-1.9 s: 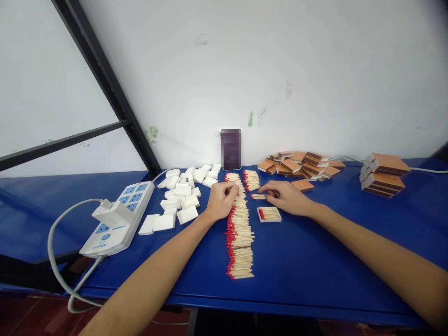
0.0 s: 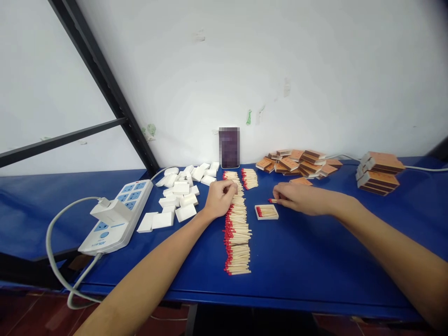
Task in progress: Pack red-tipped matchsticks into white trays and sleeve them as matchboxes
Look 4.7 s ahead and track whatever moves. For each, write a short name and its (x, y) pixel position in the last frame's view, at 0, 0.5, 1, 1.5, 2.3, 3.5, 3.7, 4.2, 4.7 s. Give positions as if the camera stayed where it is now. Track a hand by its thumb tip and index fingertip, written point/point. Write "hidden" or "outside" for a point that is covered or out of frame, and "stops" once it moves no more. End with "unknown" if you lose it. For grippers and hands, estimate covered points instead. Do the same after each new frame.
small bunch of red-tipped matchsticks: (275, 202) (276, 200) (274, 199) (269, 211) (268, 212) (265, 208) (270, 210) hidden hidden
left hand: (236, 184)/(235, 197) (237, 185)/(235, 198) (236, 185)/(235, 198) (237, 185)/(235, 198) (235, 181)/(233, 194) (259, 209)/(263, 204) (256, 206)/(257, 204) (262, 215)/(263, 212) (267, 226)/(269, 220)
right hand: (275, 201)/(280, 204) (276, 201)/(282, 204) (275, 199)/(281, 203) (272, 214)/(274, 217) (270, 212)/(277, 213) (270, 217)/(266, 208) (272, 219)/(269, 211) (273, 211)/(266, 203) (273, 204)/(270, 203)

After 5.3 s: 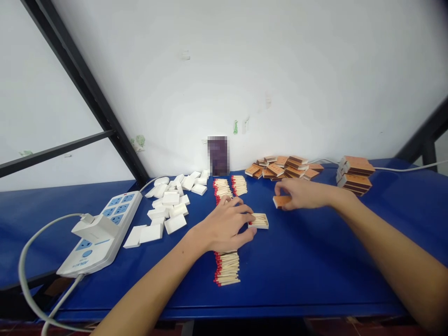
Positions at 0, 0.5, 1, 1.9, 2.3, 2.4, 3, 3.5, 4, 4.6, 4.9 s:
brown matchbox sleeve: (282, 201) (274, 219) (265, 219) (264, 210) (361, 171) (367, 172) (360, 173) (361, 166) stops
left hand: (257, 230)/(255, 227) (258, 237)/(255, 229) (256, 232)/(256, 226) (253, 222)/(251, 215) (254, 219)/(254, 218) (255, 219)/(256, 220) (217, 188)/(215, 202) (204, 187)/(204, 183) (203, 189)/(207, 187) (240, 208)/(248, 209) (234, 204)/(239, 204)
right hand: (284, 208)/(279, 198) (276, 231)/(274, 219) (267, 231)/(265, 221) (264, 219)/(257, 208) (348, 175)/(353, 170) (359, 177)/(362, 172) (351, 181)/(345, 176) (257, 246)/(254, 248) (274, 175)/(270, 169) (257, 208)/(260, 210) (237, 310)/(246, 297)

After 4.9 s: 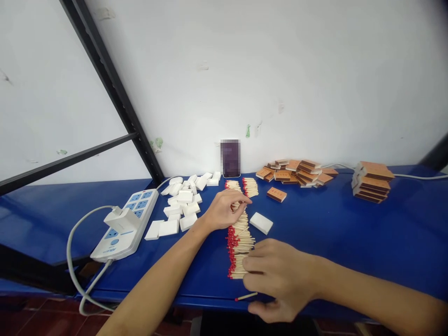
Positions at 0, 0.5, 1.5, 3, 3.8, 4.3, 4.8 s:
left hand: (247, 204)/(252, 205) (242, 202)/(247, 200) (243, 202)/(236, 210) (239, 197)/(233, 209) (227, 185)/(233, 193) stops
right hand: (252, 302)/(260, 291) (240, 281)/(249, 282) (262, 229)/(264, 218) (237, 279)/(244, 277) (257, 197)/(253, 197) (258, 198)/(257, 202) (259, 202)/(260, 206)

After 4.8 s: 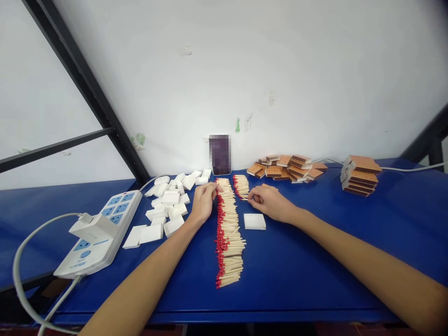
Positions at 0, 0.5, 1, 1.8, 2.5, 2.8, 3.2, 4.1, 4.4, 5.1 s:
right hand: (250, 201)/(252, 204) (250, 201)/(252, 205) (251, 200)/(252, 204) (250, 200)/(249, 202) (250, 197)/(247, 200) (250, 199)/(249, 202) (251, 197)/(249, 200) (254, 196)/(247, 198) (255, 196)/(244, 196) (255, 196)/(244, 195)

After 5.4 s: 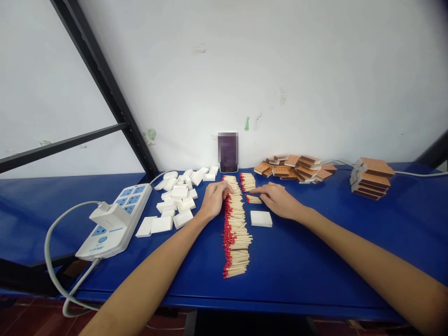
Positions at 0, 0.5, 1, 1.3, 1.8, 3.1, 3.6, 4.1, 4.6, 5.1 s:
right hand: (261, 193)/(248, 194) (260, 193)/(249, 193) (258, 192)/(250, 193) (258, 194)/(252, 197) (258, 194)/(248, 194) (252, 200)/(252, 204) (259, 203)/(260, 208) (260, 203)/(262, 207) stops

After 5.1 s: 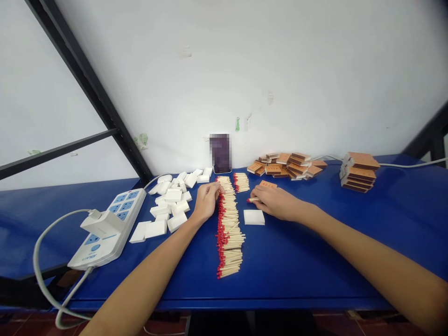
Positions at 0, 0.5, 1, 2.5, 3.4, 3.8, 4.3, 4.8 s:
small bunch of red-tipped matchsticks: (253, 201) (255, 200) (255, 206) (255, 219) stops
right hand: (253, 201)/(256, 203) (256, 200)/(258, 202) (254, 206)/(258, 209) (258, 224)/(255, 224) (252, 197)/(248, 198) (248, 192)/(242, 191) (243, 192)/(243, 195) (245, 194)/(244, 198)

